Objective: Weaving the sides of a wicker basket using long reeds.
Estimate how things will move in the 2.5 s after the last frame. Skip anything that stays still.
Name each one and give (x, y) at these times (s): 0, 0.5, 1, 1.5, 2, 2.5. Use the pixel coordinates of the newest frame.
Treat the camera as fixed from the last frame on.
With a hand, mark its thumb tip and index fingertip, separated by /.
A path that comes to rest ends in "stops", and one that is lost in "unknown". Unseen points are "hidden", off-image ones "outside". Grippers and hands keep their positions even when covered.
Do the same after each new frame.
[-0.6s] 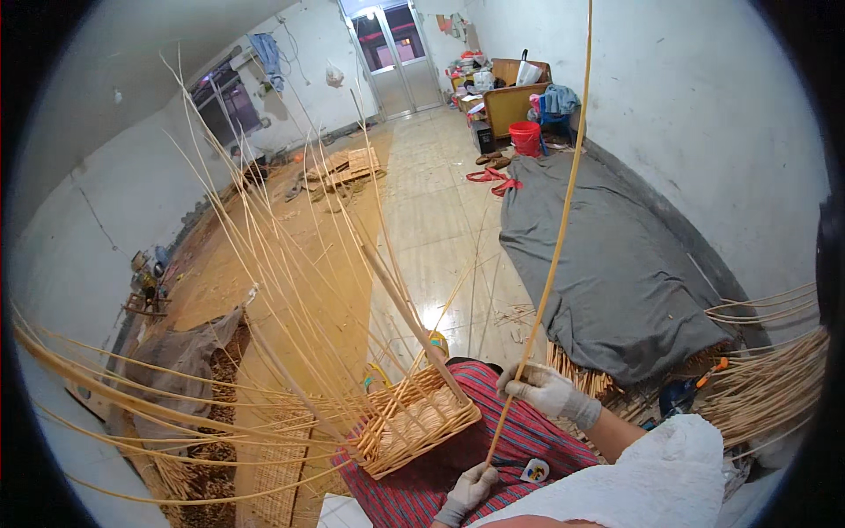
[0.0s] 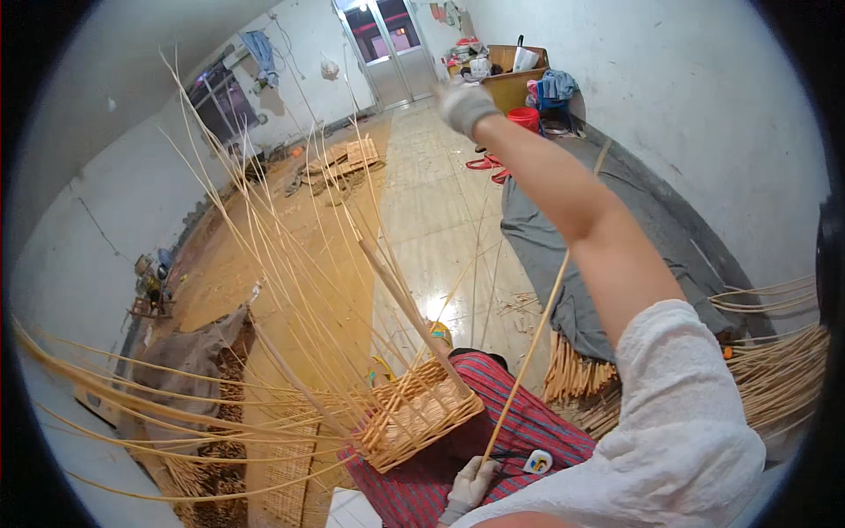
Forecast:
long wicker reed: (545, 314) (557, 334) (559, 330) (566, 327) stops
right hand: (450, 99)/(450, 96) (484, 164)/(479, 192) (469, 375)/(466, 387) (470, 410)/(479, 408) stops

